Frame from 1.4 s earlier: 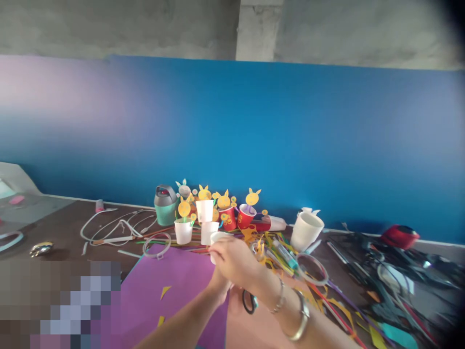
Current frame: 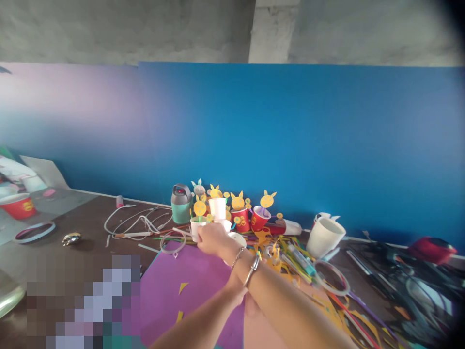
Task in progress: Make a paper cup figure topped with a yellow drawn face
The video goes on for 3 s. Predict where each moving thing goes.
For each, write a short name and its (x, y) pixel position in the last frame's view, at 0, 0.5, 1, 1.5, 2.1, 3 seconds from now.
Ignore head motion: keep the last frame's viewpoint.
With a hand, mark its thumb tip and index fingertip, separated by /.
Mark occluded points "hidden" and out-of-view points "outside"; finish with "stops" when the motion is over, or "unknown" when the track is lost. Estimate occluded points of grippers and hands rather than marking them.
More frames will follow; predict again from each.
right hand: (201, 240)/(202, 238) (271, 218)/(272, 220) (279, 296)/(271, 297) (277, 301)/(270, 300) (264, 273)/(265, 289) (285, 290)/(282, 287)

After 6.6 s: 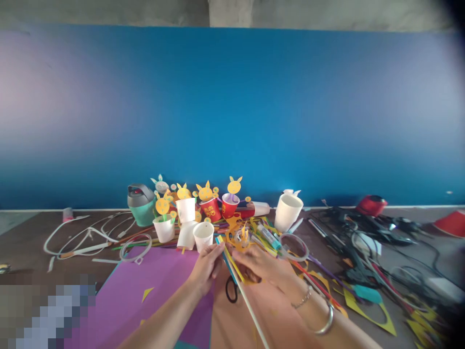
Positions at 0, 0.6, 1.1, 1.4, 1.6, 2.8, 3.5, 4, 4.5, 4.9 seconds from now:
roll of clear tape: (243, 236) (243, 236) (243, 236) (243, 236) (251, 234) (232, 244) (232, 242) (233, 242) (238, 245) (234, 240)
right hand: (234, 251)/(241, 271) (271, 232)/(267, 238) (259, 245)/(246, 236) (252, 245)/(242, 234) (248, 234)/(248, 223) (238, 249)/(234, 237) (237, 248)/(234, 242) (239, 246)/(239, 242) (237, 240)/(242, 243) (236, 245)/(232, 238)

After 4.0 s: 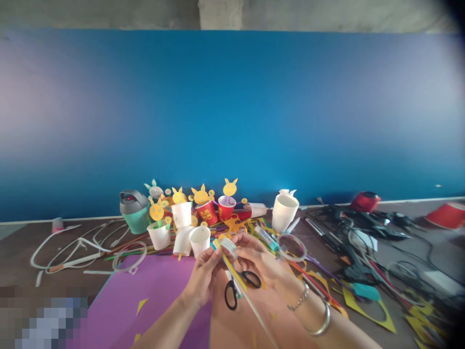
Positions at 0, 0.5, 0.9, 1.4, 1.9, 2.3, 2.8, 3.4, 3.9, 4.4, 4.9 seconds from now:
right hand: (235, 250)/(235, 246) (234, 244)/(239, 246) (232, 250)/(228, 242) (233, 253)/(227, 242) (233, 252)/(226, 244) (234, 252)/(227, 243) (239, 253)/(227, 244) (238, 251)/(227, 246) (241, 254)/(230, 246) (235, 256)/(225, 243) (235, 259)/(227, 248)

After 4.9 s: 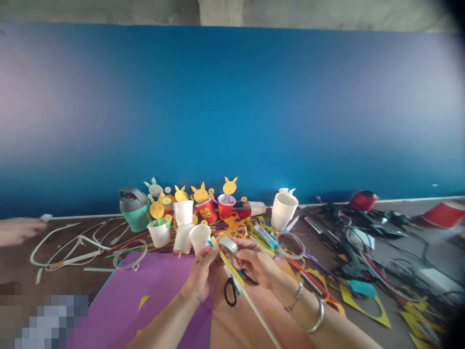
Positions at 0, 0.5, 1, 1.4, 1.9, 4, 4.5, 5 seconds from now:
bunch of white, blue and yellow straws: (230, 268) (229, 268) (230, 269) (227, 270) (225, 275) (226, 271) (213, 254) (214, 244)
roll of clear tape: (228, 246) (228, 247) (229, 246) (227, 249) (227, 251) (241, 240) (240, 245) (238, 247)
left hand: (219, 246)/(224, 249) (218, 245)/(225, 248) (219, 245)/(223, 249) (218, 245)/(220, 245) (219, 244)/(221, 248) (226, 244)/(232, 247) (205, 230)/(210, 229) (227, 244)/(224, 248)
right hand: (235, 256)/(227, 246) (239, 253)/(227, 243) (239, 253)/(228, 244) (238, 251)/(234, 251) (237, 252)/(233, 253) (240, 239)/(239, 242) (235, 249)/(235, 248) (233, 250)/(235, 253)

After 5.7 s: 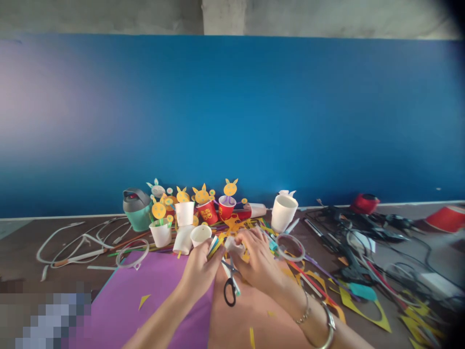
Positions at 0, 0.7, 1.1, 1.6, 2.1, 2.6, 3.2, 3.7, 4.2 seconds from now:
bunch of white, blue and yellow straws: (214, 248) (214, 245) (216, 245) (215, 273) (217, 275) (218, 277) (221, 281) stops
roll of clear tape: (234, 246) (229, 267) (238, 260) (241, 248) (238, 247) (237, 246) stops
left hand: (226, 245)/(221, 255) (227, 246)/(225, 254) (228, 247)/(226, 256) (223, 251)/(226, 247) (224, 250)/(233, 258) (232, 250)/(232, 255) (238, 258)/(239, 260) stops
right hand: (235, 250)/(237, 251) (228, 255)/(223, 251) (231, 250)/(234, 257) (237, 235)/(238, 241) (234, 241)/(235, 244) (235, 240)/(235, 243) (234, 240)/(236, 233) (235, 241)/(235, 234) (233, 244)/(233, 235)

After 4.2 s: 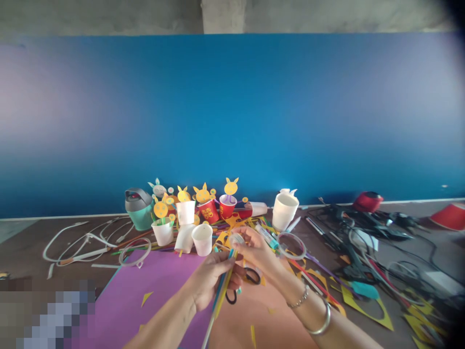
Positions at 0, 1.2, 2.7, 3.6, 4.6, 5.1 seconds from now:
bunch of white, blue and yellow straws: (222, 282) (221, 284) (222, 267) (220, 263) (216, 281) (217, 282)
roll of clear tape: (236, 241) (236, 242) (242, 251) (242, 257) (244, 267) (243, 261)
left hand: (239, 258)/(241, 261) (240, 259)/(243, 266) (236, 257)/(234, 265) (235, 253)/(233, 264) (238, 258)/(239, 269) (239, 263)/(243, 271)
right hand: (233, 243)/(234, 234) (233, 242)/(234, 234) (236, 251)/(238, 258) (240, 262)/(236, 247) (239, 255)/(234, 255) (235, 245)/(236, 253)

